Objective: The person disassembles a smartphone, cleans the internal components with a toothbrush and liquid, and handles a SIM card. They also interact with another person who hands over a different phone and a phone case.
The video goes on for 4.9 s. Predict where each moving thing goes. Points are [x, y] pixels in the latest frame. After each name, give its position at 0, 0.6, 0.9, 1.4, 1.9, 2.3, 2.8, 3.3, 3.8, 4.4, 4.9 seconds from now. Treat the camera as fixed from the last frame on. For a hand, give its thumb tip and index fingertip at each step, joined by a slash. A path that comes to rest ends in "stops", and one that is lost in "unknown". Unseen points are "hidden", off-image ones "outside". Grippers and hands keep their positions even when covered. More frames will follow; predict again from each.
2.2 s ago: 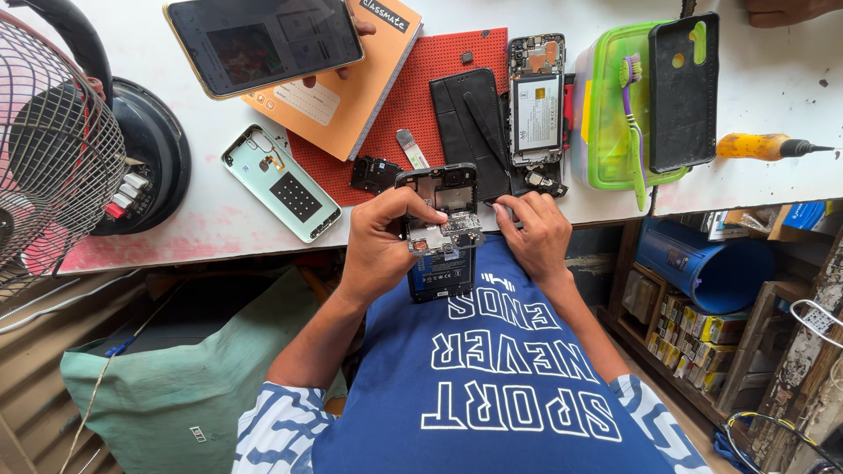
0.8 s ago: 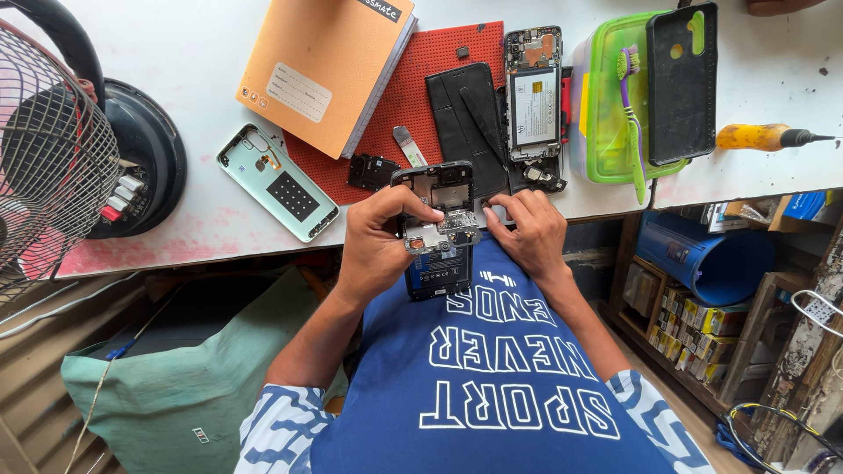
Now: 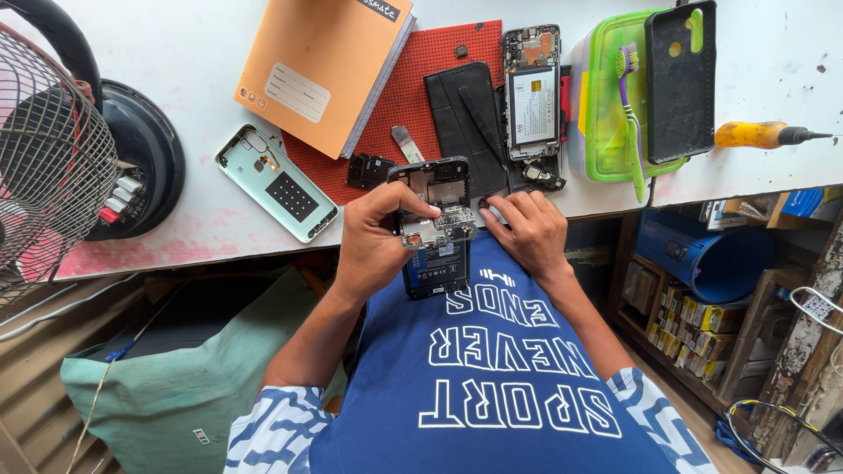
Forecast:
opened black phone with blue battery and circuit board: [433, 228] [442, 186] [448, 170] [461, 162] [475, 149] stops
tiny metallic phone component: hidden hidden [515, 196] [535, 194] [537, 205] [539, 223] [543, 234] [545, 235] [540, 226] [533, 225] [532, 219]
left hand: [444, 231]/[434, 217] [451, 162]/[436, 151] [457, 146]/[440, 129] [455, 150]/[428, 108] [522, 220]/[529, 191] [526, 238]/[536, 217] [526, 244]/[537, 222] [527, 241]/[538, 224] [522, 232]/[532, 214] [516, 229]/[522, 215] [516, 222]/[524, 207]
right hand: [486, 210]/[493, 202] [490, 211]/[495, 207] [519, 201]/[522, 192] [553, 194]/[554, 187] [539, 214]/[555, 207] [531, 234]/[553, 227] [539, 245]/[567, 236] [537, 246]/[567, 240] [538, 238]/[565, 231] [528, 229]/[551, 220] [534, 229]/[555, 211]

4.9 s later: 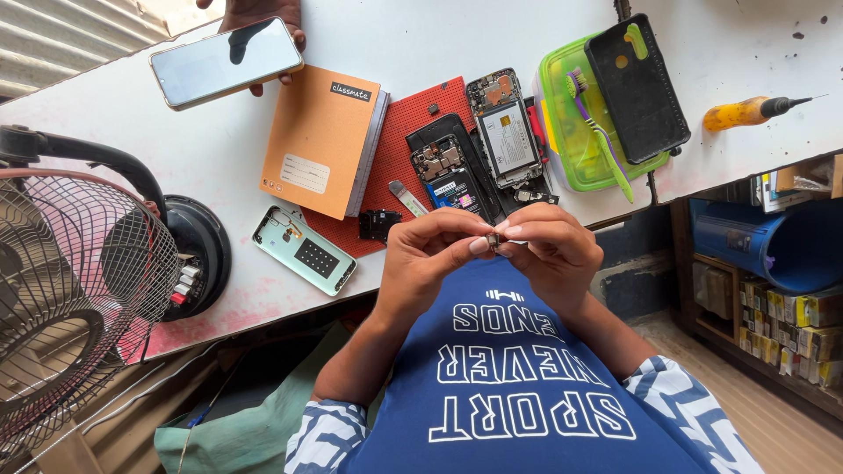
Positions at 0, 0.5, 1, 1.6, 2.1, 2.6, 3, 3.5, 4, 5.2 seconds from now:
tiny metallic phone component: [494, 240] [504, 230] [511, 238] [511, 246] stops
left hand: [479, 245]/[483, 230] [491, 242]/[490, 223] [500, 251]/[496, 232] [498, 261]/[494, 239] [494, 262]/[493, 239] [493, 260]/[493, 238] [490, 260]/[490, 237] [487, 258]/[488, 235] [488, 257]/[489, 234] [499, 251]/[498, 229]
right hand: [502, 248]/[513, 229] [511, 236]/[521, 221] [518, 241]/[526, 226] [518, 254]/[524, 234] [526, 252]/[529, 231] [525, 252]/[530, 230] [527, 252]/[530, 232] [525, 251]/[528, 231] [525, 251]/[527, 231] [506, 253]/[513, 236]

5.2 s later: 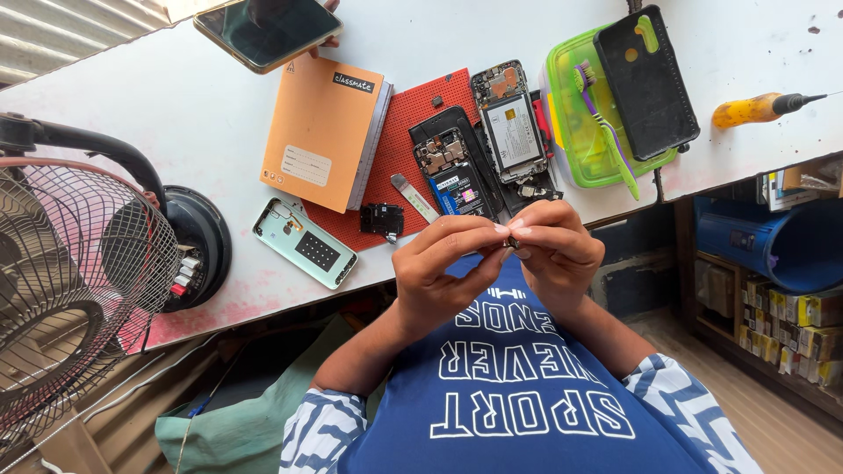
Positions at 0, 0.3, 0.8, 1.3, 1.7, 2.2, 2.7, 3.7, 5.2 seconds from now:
smartphone in a gold-edged case: [267, 29] [267, 29] [267, 29] [267, 29] [267, 29] [267, 29] [267, 29] [267, 29] outside
left hand: [504, 250]/[502, 228] [502, 251]/[503, 232] [504, 242]/[511, 223] [553, 307]/[563, 291] [587, 302]/[593, 288] [612, 285]/[618, 271] [648, 276]/[649, 259] [369, 241]/[363, 232] outside
right hand: [511, 251]/[518, 233] [511, 250]/[521, 239] [531, 237]/[533, 222] [579, 303]/[582, 291] [682, 302]/[690, 296] [724, 275]/[719, 267] [804, 278]/[798, 272] [351, 93]/[314, 94] [171, 242]/[120, 227]

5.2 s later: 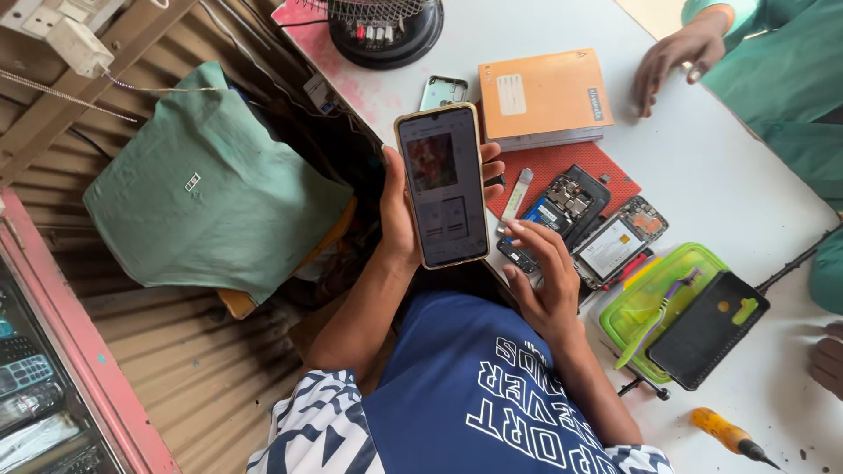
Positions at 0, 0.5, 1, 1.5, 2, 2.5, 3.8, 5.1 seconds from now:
smartphone in a gold-edged case: [444, 187] [456, 180] [462, 180] [468, 177] [475, 173] [479, 168] [486, 167] [491, 168]
left hand: [381, 149]/[473, 132] [414, 145]/[505, 140] [417, 146]/[511, 146] [422, 146]/[515, 146] [427, 150]/[523, 152] [432, 147]/[527, 149] stops
right hand: [509, 265]/[518, 231] [462, 274]/[479, 237] [486, 279]/[498, 249] [488, 275]/[501, 244] [488, 278]/[503, 240] [486, 276]/[509, 233] [546, 311]/[539, 269] [495, 306]/[511, 260]

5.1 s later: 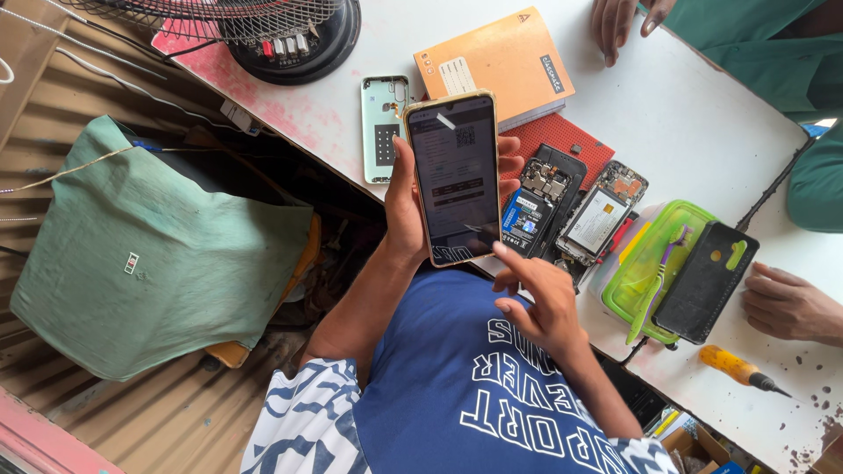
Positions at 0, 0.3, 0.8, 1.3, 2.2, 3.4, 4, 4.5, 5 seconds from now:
smartphone in a gold-edged case: [454, 179] [458, 180] [459, 180] [452, 173] [452, 175] [498, 174] [484, 188] [487, 187] [500, 194]
left hand: [390, 143]/[492, 125] [393, 141]/[495, 125] [393, 143]/[497, 130] [390, 136]/[489, 121] [392, 135]/[487, 122] [459, 121]/[541, 130] [431, 144]/[520, 140] [433, 141]/[524, 137] [450, 146]/[538, 148]
right hand: [492, 297]/[499, 245] [499, 266]/[505, 206] [494, 274]/[495, 219] [498, 287]/[493, 244] [513, 285]/[497, 251] [487, 327]/[475, 295] [511, 282]/[515, 269] [499, 268]/[518, 236] [486, 255]/[552, 194]

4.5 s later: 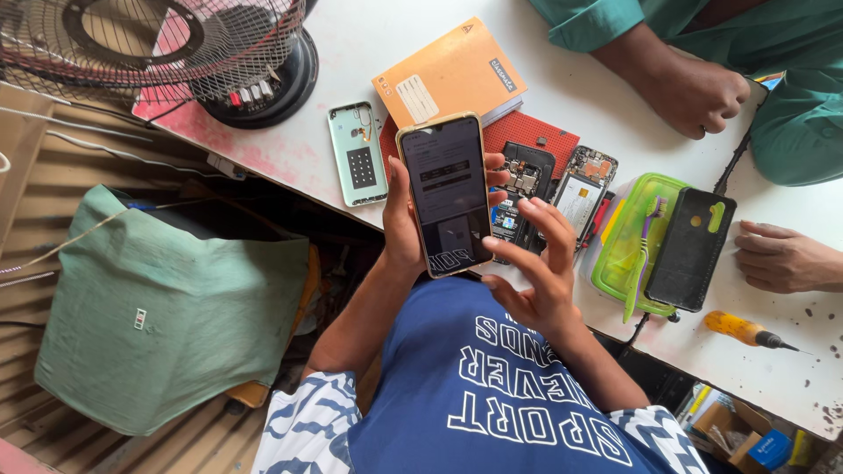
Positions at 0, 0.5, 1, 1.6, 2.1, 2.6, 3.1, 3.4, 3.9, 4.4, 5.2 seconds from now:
smartphone in a gold-edged case: [448, 195] [461, 200] [470, 202] [463, 200] [468, 196] [557, 47] [661, 33] [667, 38] [670, 39] [682, 34] [690, 76]
left hand: [383, 160]/[476, 139] [402, 162]/[492, 147] [417, 165]/[492, 151] [409, 165]/[491, 150] [420, 160]/[498, 144] [605, 101]/outside [703, 83]/outside [710, 84]/outside [706, 79]/outside [687, 77]/outside [606, 271]/[614, 226]
right hand: [477, 272]/[488, 238] [461, 262]/[510, 192] [474, 248]/[503, 160] [482, 259]/[511, 168] [502, 259]/[528, 186] [531, 280]/[535, 236] [511, 285]/[511, 248] [505, 290]/[505, 254] [515, 318]/[505, 279] [550, 395]/[500, 350] [679, 313]/[731, 310]

